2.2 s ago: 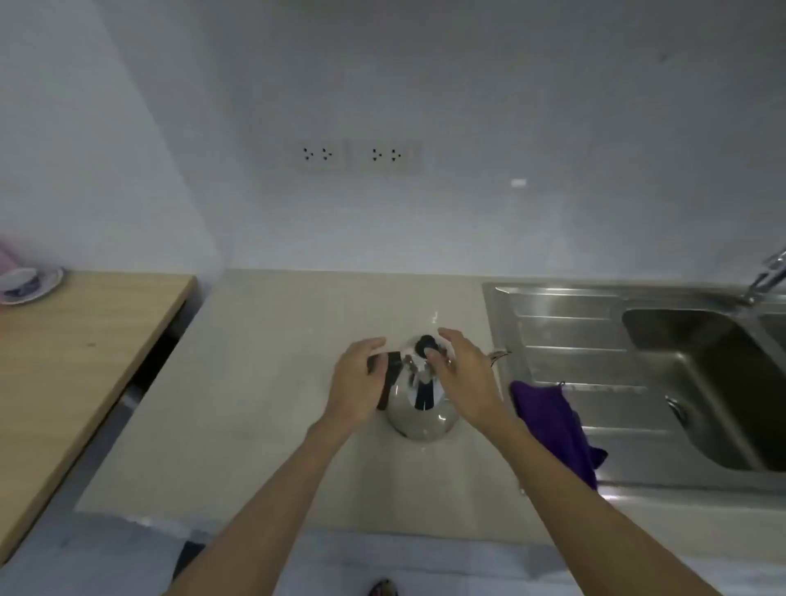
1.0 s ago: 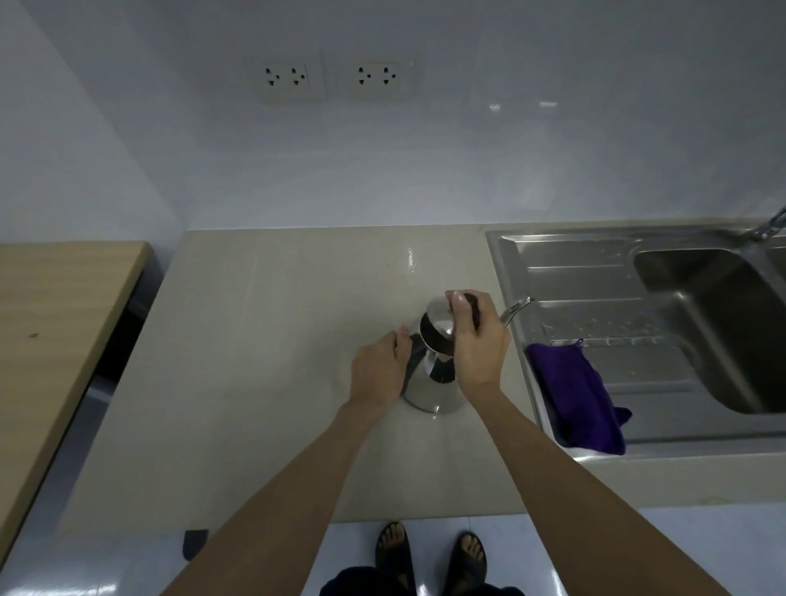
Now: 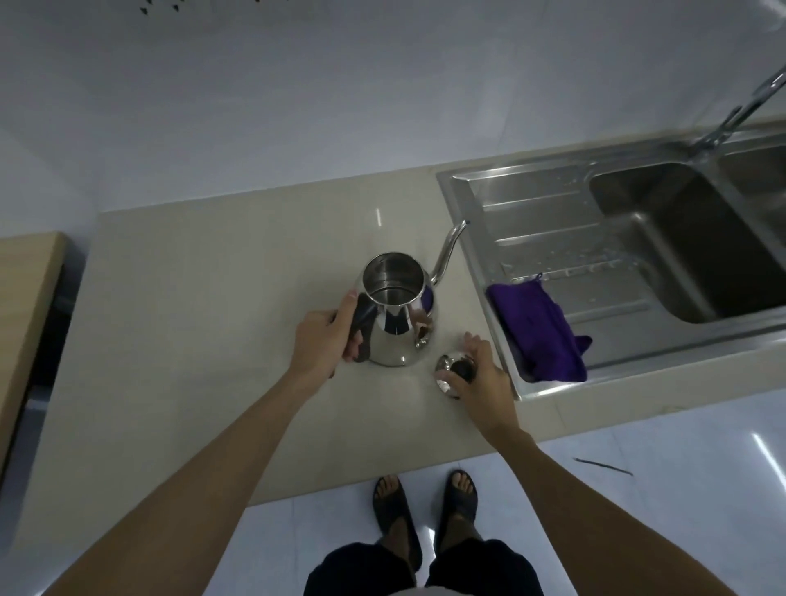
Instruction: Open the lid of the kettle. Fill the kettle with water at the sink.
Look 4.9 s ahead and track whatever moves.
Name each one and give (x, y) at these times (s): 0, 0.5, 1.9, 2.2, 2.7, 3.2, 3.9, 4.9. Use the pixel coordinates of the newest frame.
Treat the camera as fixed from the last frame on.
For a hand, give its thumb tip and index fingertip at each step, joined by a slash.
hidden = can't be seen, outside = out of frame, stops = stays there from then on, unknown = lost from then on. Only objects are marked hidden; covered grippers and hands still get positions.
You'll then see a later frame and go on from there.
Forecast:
steel gooseneck kettle: (395, 315) (491, 243) (751, 149) (745, 148) (747, 153) (746, 151) stops
chrome faucet handle: (703, 144) (703, 144) (732, 121) (722, 128) (765, 106) stops
left hand: (353, 290)/(361, 340) (450, 200)/(460, 257) (723, 111)/(742, 143) (716, 110)/(735, 143) (718, 114)/(735, 147) (717, 113)/(732, 144) (715, 108)/(727, 140) (706, 116)/(714, 145)
right hand: (439, 371)/(462, 343) (560, 232)/(554, 223) (716, 143)/(716, 99) (706, 142)/(692, 109) (769, 127)/(750, 116) (779, 131)/(758, 114) (776, 130)/(758, 115) (782, 133)/(758, 120)

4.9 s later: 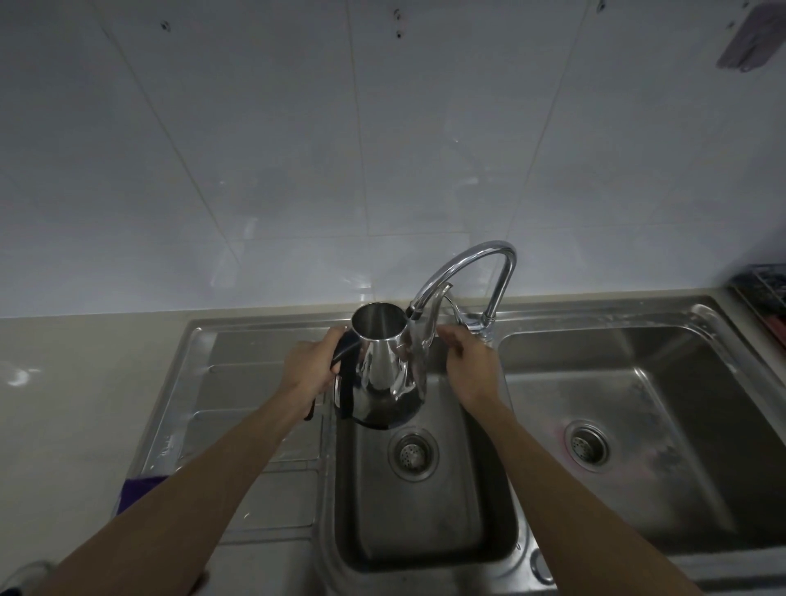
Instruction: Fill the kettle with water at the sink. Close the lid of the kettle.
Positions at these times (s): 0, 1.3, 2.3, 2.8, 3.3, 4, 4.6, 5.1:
steel gooseneck kettle: (382, 371) (385, 369) (379, 371) (379, 375) (366, 402) (115, 484) outside outside
chrome faucet handle: (462, 313) (462, 313) (463, 312) (469, 308) (475, 322) stops
left hand: (345, 328)/(340, 365) (354, 321)/(349, 364) (346, 322)/(342, 362) (350, 325)/(346, 365) (333, 350)/(329, 399) (5, 454)/outside outside outside
right hand: (462, 348)/(443, 329) (464, 355)/(445, 335) (447, 316)/(448, 306) (465, 316)/(460, 300) (432, 364)/(419, 357) (150, 435)/(123, 438) outside outside

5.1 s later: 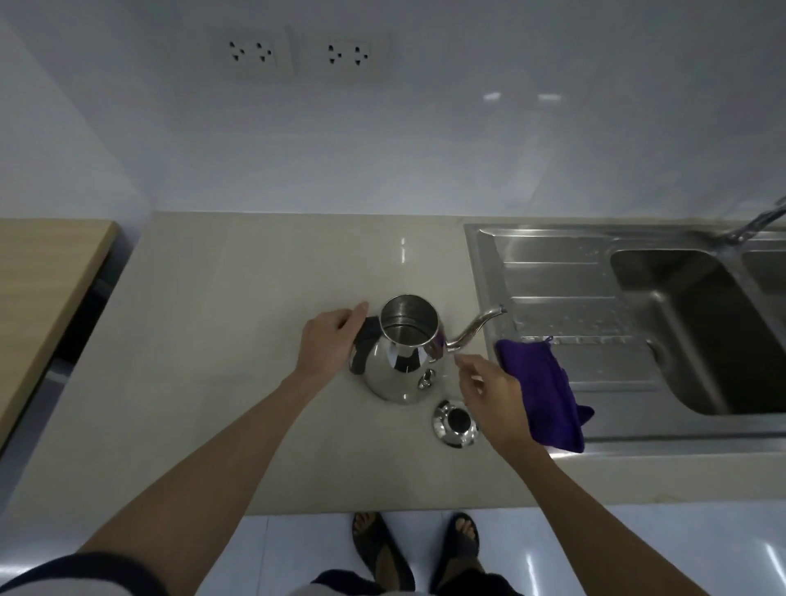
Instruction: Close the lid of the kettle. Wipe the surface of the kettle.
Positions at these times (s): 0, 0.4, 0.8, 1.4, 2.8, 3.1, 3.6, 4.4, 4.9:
steel kettle lid with black knob: (456, 423) (456, 418) (415, 318) stops
purple cloth: (544, 392) (544, 392) (544, 392) (544, 392) (544, 392) (544, 392) (533, 372) (428, 341) (427, 342)
left hand: (362, 302)/(347, 342) (360, 330)/(354, 317) (354, 314)/(363, 330) (383, 305)/(354, 327) (374, 320)/(346, 320) (485, 399)/(493, 375) (507, 408)/(497, 385) (354, 339)/(351, 309) (340, 349)/(360, 311)
right hand: (463, 376)/(457, 357) (458, 426)/(458, 403) (423, 317)/(432, 302) (399, 329)/(411, 300) (428, 333)/(442, 300) (527, 390)/(547, 359) (540, 394)/(533, 358) (438, 336)/(429, 291) (433, 339)/(437, 295)

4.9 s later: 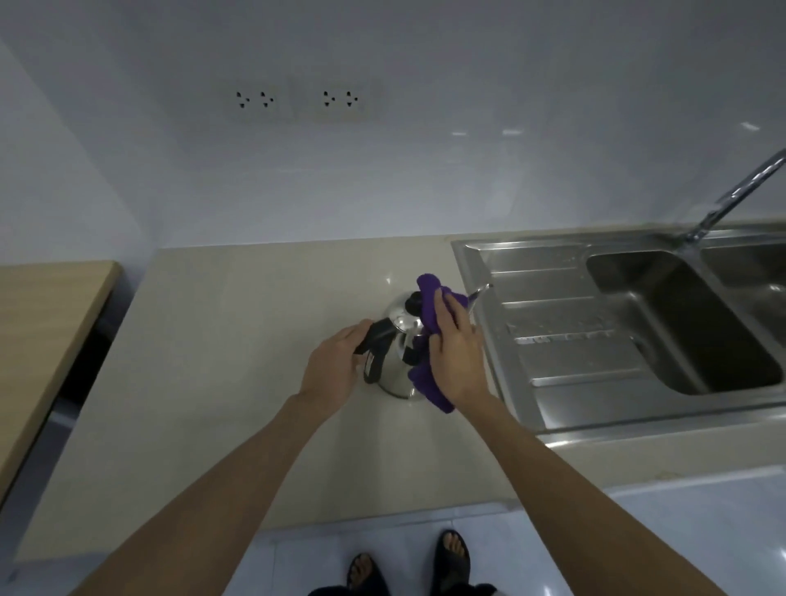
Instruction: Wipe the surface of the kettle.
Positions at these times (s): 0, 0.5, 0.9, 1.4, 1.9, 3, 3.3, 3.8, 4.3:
steel gooseneck kettle: (403, 354) (409, 361) (416, 357) (417, 356) (415, 354) (422, 355) (421, 356) (412, 362) (421, 361)
purple cloth: (432, 340) (418, 311) (422, 305) (452, 310) (441, 335) (439, 392) (437, 404) (451, 358) (435, 407)
left hand: (352, 355)/(368, 318) (354, 350)/(374, 317) (375, 347)/(380, 317) (374, 345)/(377, 315) (382, 358)/(385, 324) (430, 315)/(423, 305) (430, 316)/(421, 306) (419, 309)/(421, 305) (417, 303)/(418, 306)
right hand: (437, 337)/(437, 297) (439, 336)/(394, 324) (421, 314)/(387, 308) (428, 286)/(399, 294) (433, 380)/(424, 325) (441, 438)/(416, 401) (438, 456)/(416, 417) (436, 378)/(450, 330) (420, 410)/(446, 383)

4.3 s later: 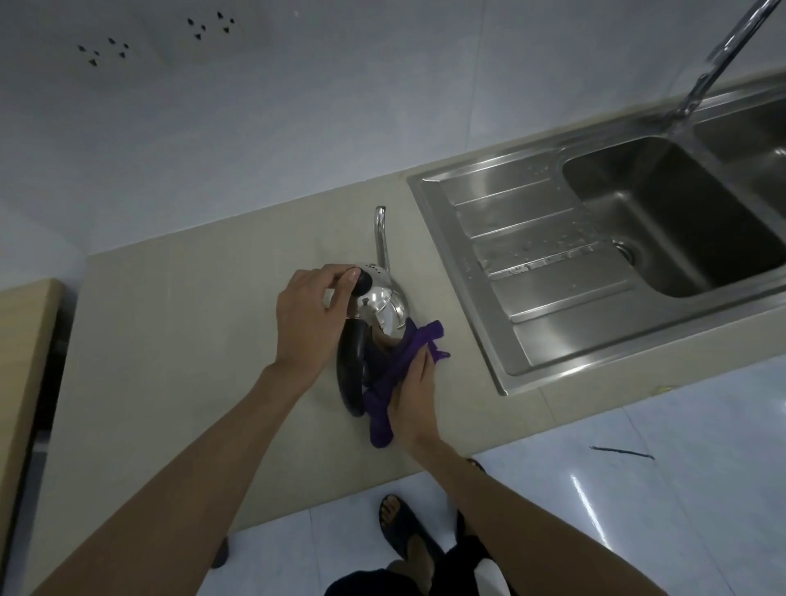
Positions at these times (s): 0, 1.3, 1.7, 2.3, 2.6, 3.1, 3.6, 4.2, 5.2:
purple cloth: (395, 379) (400, 362) (397, 320) (405, 348) (403, 327) (411, 364) (407, 360) (435, 347) (428, 307)
left hand: (348, 270)/(354, 271) (366, 274)/(358, 270) (361, 274)/(356, 270) (364, 298)/(359, 279) (361, 301)/(360, 281) (363, 302)/(360, 283) (362, 300)/(359, 281) (363, 304)/(362, 282) (372, 303)/(358, 284)
right hand: (388, 379)/(414, 343) (420, 321)/(411, 316) (405, 296)/(393, 282) (413, 332)/(409, 305) (408, 330)/(403, 292) (423, 328)/(411, 335) (419, 331)/(412, 312) (434, 317)/(410, 304) (424, 305)/(406, 280)

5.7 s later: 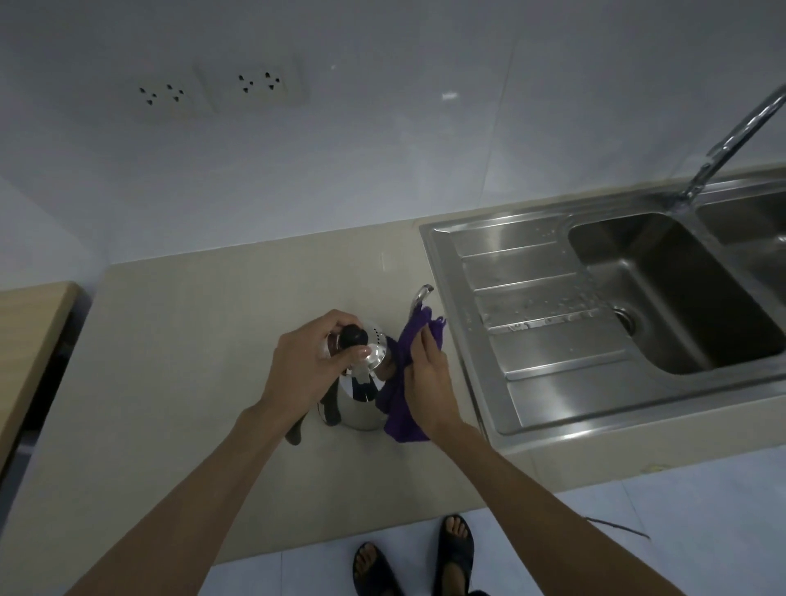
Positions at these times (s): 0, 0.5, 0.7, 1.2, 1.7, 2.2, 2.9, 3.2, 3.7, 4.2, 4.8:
purple cloth: (408, 379) (414, 406) (414, 403) (461, 315) (419, 401) (398, 369) (428, 405) (433, 380) (410, 407) (405, 376) (410, 410)
left hand: (368, 351)/(361, 329) (367, 352)/(363, 329) (365, 350)/(362, 328) (371, 359)/(359, 334) (348, 344)/(340, 323) (351, 344)/(353, 322) (354, 343)/(352, 319) (351, 343)/(348, 314) (368, 333)/(348, 325) (360, 337)/(345, 320) (371, 337)/(346, 325)
right hand: (416, 365)/(412, 333) (426, 383)/(414, 379) (417, 379)/(409, 375) (469, 305)/(448, 272) (424, 378)/(400, 358) (401, 386)/(380, 366) (428, 454)/(416, 428) (436, 369)/(426, 341) (409, 406)/(409, 371) (406, 359)/(399, 332) (420, 386)/(407, 363)

